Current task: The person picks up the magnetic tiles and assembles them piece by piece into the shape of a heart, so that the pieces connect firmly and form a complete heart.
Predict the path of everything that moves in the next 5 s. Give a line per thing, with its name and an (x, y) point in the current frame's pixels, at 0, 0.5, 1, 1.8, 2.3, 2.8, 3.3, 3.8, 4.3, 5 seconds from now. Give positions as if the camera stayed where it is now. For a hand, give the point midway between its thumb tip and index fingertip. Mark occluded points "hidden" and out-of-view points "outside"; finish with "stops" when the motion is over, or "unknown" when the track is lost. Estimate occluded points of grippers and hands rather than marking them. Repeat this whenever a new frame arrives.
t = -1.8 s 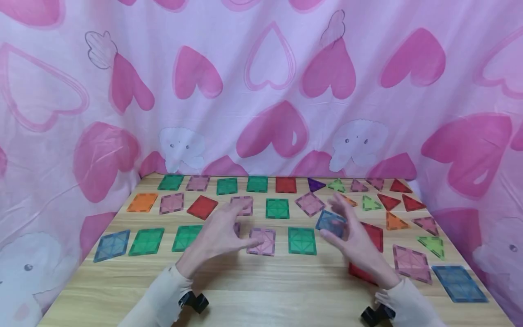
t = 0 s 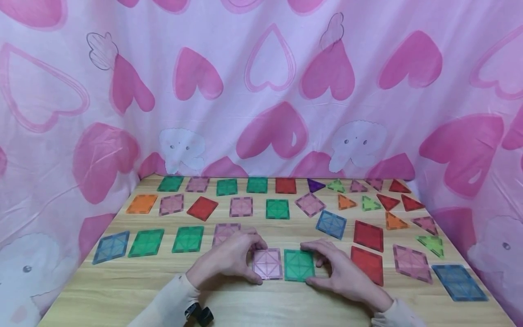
pink square tile: (267, 263) (269, 266) (255, 270) stops
green square tile: (299, 265) (299, 268) (300, 270) (299, 272) (299, 271) (284, 270) stops
pink square tile: (225, 233) (225, 233) (228, 236) (262, 241) (265, 241) (261, 241) (249, 239) (249, 239) (248, 239) (253, 238)
green square tile: (277, 209) (277, 209) (277, 209) (277, 209) (277, 209) (277, 209) (277, 209) (282, 214) (281, 224) (279, 237)
left hand: (266, 269) (265, 267) (227, 240) (257, 243) (261, 247) (258, 246) (245, 244) (245, 244) (245, 245) (250, 242)
right hand: (303, 264) (304, 267) (306, 268) (303, 269) (302, 269) (302, 256) (293, 223) (287, 228) (287, 235) (285, 237)

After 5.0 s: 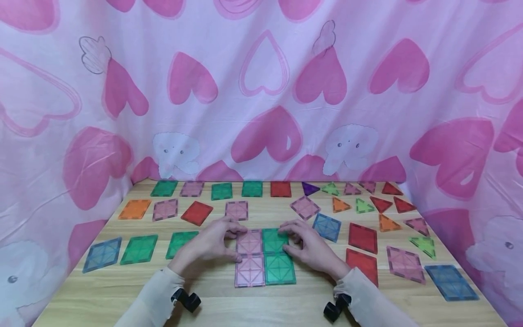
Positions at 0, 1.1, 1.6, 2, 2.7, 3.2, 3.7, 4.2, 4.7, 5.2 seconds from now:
blue square tile: (327, 227) (325, 229) (323, 235) (314, 236) (300, 236) stops
red square tile: (364, 264) (364, 264) (364, 264) (364, 264) (364, 264) (364, 264) (361, 266) (354, 271) (350, 268) (341, 270)
right hand: (281, 241) (328, 232) (324, 236) (313, 238) (301, 238) (324, 233) (365, 264) (351, 281) (347, 269) (338, 272)

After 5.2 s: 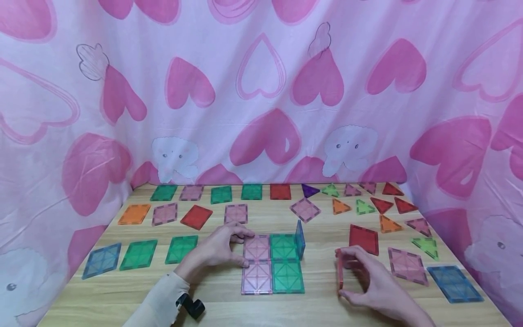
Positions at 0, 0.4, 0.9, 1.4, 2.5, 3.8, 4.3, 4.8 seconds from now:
red square tile: (339, 272) (311, 275) (307, 271) stops
red square tile: (364, 239) (364, 239) (364, 239) (364, 239) (364, 239) (358, 242) (336, 235) (312, 225)
right hand: (339, 274) (314, 277) (309, 273) (309, 271) (339, 245) (356, 242) (342, 232) (315, 226)

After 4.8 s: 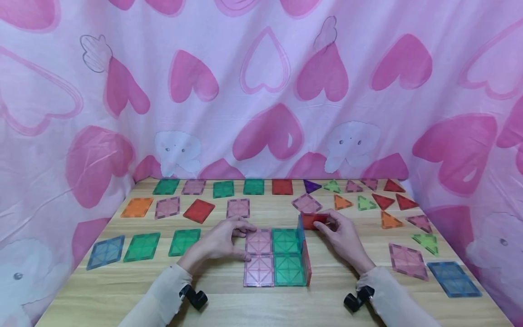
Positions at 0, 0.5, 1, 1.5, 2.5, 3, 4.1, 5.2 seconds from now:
red square tile: (315, 221) (314, 219) (310, 215) (307, 214) (303, 216) (300, 216) (288, 220) (295, 221)
right hand: (317, 221) (316, 216) (315, 209) (312, 209) (301, 207) (299, 206) (295, 215) (304, 215)

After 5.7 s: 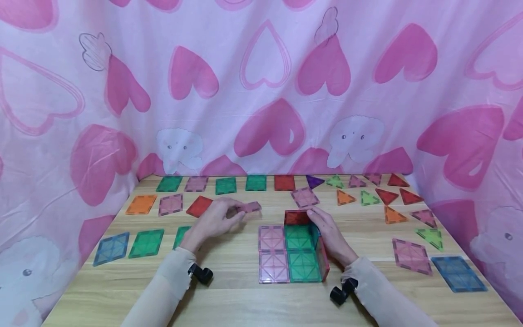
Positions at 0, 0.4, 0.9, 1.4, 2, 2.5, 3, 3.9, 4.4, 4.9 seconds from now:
pink square tile: (249, 208) (250, 205) (265, 212) (270, 217) stops
pink square tile: (412, 256) (412, 256) (412, 256) (412, 256) (412, 256) (412, 256) (412, 255) (389, 259) (355, 285) (324, 288)
left hand: (246, 212) (246, 211) (259, 220) (265, 225) (264, 226) (263, 225) (266, 225) stops
right hand: (306, 211) (305, 211) (305, 211) (305, 210) (331, 211) (394, 222) (416, 238) (385, 257) (359, 282) (335, 287)

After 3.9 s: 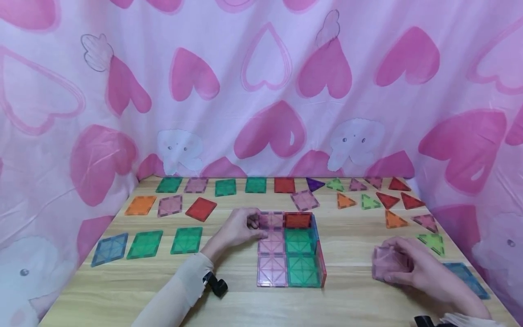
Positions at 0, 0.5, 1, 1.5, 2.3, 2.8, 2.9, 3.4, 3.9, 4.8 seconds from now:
pink square tile: (270, 220) (270, 219) (270, 220) (270, 219) (263, 213) stops
pink square tile: (389, 264) (353, 290) (322, 292) (307, 282) (294, 269) stops
blue square tile: (466, 279) (466, 279) (466, 279) (466, 279) (466, 279) (456, 276) (456, 277) (427, 279) (357, 288) (292, 281)
left hand: (266, 231) (267, 232) (266, 232) (267, 231) (259, 222) stops
right hand: (385, 262) (358, 287) (333, 292) (326, 287) (345, 248) (462, 256) (465, 264) (423, 266) (366, 281) (313, 284)

